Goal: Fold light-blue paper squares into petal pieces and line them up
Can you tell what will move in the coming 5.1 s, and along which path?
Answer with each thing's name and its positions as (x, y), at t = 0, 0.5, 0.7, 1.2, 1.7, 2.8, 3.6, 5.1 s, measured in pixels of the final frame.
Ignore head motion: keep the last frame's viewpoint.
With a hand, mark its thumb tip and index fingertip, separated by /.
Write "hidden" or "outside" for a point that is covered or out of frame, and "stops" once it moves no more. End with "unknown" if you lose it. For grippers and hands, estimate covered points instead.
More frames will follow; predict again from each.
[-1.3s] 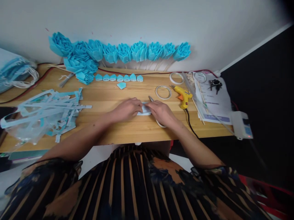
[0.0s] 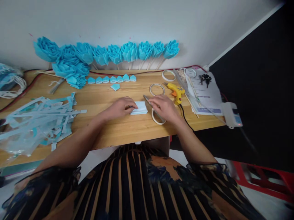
white-handled scissors: (155, 111) (155, 111) (155, 111) (155, 110) (169, 106) (172, 116) (166, 120) (162, 110)
thin white tape roll: (157, 90) (150, 94) (149, 94) (147, 84) (145, 81) (146, 82) (148, 85) (152, 92)
left hand: (135, 108)/(138, 110) (136, 97)/(145, 92) (150, 100)/(154, 98) (141, 88)/(142, 97) (139, 86)/(143, 92) (140, 86)/(143, 90) (141, 88)/(144, 95) (147, 97)/(146, 104)
right hand: (151, 103)/(147, 103) (157, 98)/(156, 99) (153, 97)/(151, 100) (159, 113)/(157, 109) (168, 107)/(166, 99) (178, 127)/(162, 106) (178, 128)/(152, 116) (165, 109)/(148, 107)

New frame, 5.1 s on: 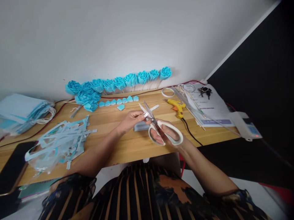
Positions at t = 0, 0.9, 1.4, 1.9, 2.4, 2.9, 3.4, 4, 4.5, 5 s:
white-handled scissors: (158, 126) (162, 132) (158, 128) (158, 127) (158, 127) (150, 136) (163, 134) (159, 129) (159, 129) (161, 129)
left hand: (146, 116)/(147, 121) (141, 109)/(144, 115) (143, 112)/(142, 119) (143, 113)/(142, 120) (145, 114)/(146, 116) (143, 111)/(146, 115) (141, 110)/(145, 118) (143, 114)/(143, 122) (143, 114)/(143, 122) (143, 115)/(146, 119)
right hand: (161, 126)/(148, 125) (164, 135)/(153, 132) (158, 128)/(149, 127) (157, 127)/(147, 126) (158, 127)/(148, 126) (148, 144)/(140, 137) (165, 137)/(153, 132) (159, 130)/(149, 128) (158, 129)/(150, 128) (161, 127)/(150, 127)

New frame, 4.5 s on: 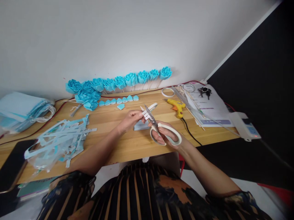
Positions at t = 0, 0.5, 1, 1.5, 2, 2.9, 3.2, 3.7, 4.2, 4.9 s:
white-handled scissors: (159, 128) (161, 128) (156, 134) (163, 134) (162, 132) (165, 131) (160, 134) (163, 132) stops
left hand: (143, 113)/(143, 121) (143, 114)/(146, 118) (144, 111)/(144, 117) (140, 108)/(143, 117) (139, 110)/(141, 121) (144, 113)/(145, 118) (143, 110)/(145, 113) (143, 111)/(145, 116) (145, 112)/(143, 119) (144, 112)/(146, 118)
right hand: (158, 128)/(150, 127) (160, 126)/(150, 127) (152, 139)/(144, 134) (166, 136)/(153, 136) (163, 132)/(151, 134) (167, 129)/(153, 133) (161, 135)/(151, 137) (162, 132)/(152, 133) (160, 130)/(150, 130) (160, 129)/(149, 129)

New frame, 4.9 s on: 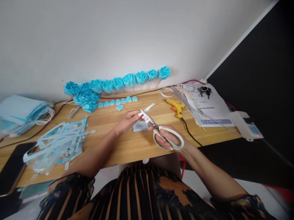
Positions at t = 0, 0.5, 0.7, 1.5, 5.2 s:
white-handled scissors: (160, 131) (160, 132) (147, 146) (224, 147) (160, 136)
thin white tape roll: (147, 109) (148, 110) (148, 110) (157, 107) (160, 107)
left hand: (142, 114)/(144, 119) (141, 113)/(145, 118) (142, 113)/(146, 117) (160, 114)/(162, 114) unknown
right hand: (158, 130)/(147, 130) (154, 135)/(145, 133) (144, 151)/(140, 143) (213, 136)/(194, 138) (166, 132)/(164, 124)

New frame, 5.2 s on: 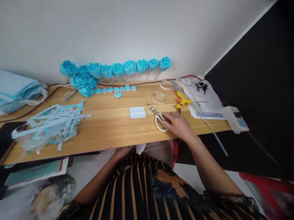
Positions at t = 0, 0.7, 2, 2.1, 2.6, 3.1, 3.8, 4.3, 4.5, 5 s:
white-handled scissors: (158, 117) (158, 109) stops
folded light-blue petal: (118, 95) (118, 95) (118, 95) (118, 95) (118, 95) (119, 96) (131, 85) (141, 87) stops
right hand: (163, 121)/(161, 114) (148, 110)/(145, 110) (138, 115)/(138, 112) (139, 113)/(139, 113) (135, 92)/(134, 93) (123, 92)/(121, 93) (133, 86)/(130, 86) (142, 88)/(138, 85) (142, 85)/(139, 83) (139, 90)/(138, 88)

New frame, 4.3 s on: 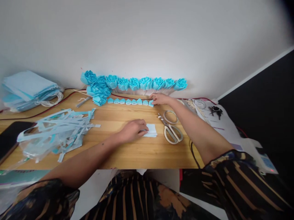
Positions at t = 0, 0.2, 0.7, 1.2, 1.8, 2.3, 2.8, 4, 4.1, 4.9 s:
folded light-blue petal: (152, 102) (153, 102) (151, 102) (150, 104) (151, 103) (150, 102) (150, 102) (150, 103) (150, 103) (145, 103)
right hand: (153, 104)/(149, 99) (154, 101)/(151, 97) (150, 105)/(149, 103) (152, 101)/(149, 101) (151, 106)/(148, 99) (150, 105)/(147, 101) (148, 104)/(146, 102) (155, 105)/(149, 106) (155, 106)/(149, 106) (148, 104)/(142, 101)

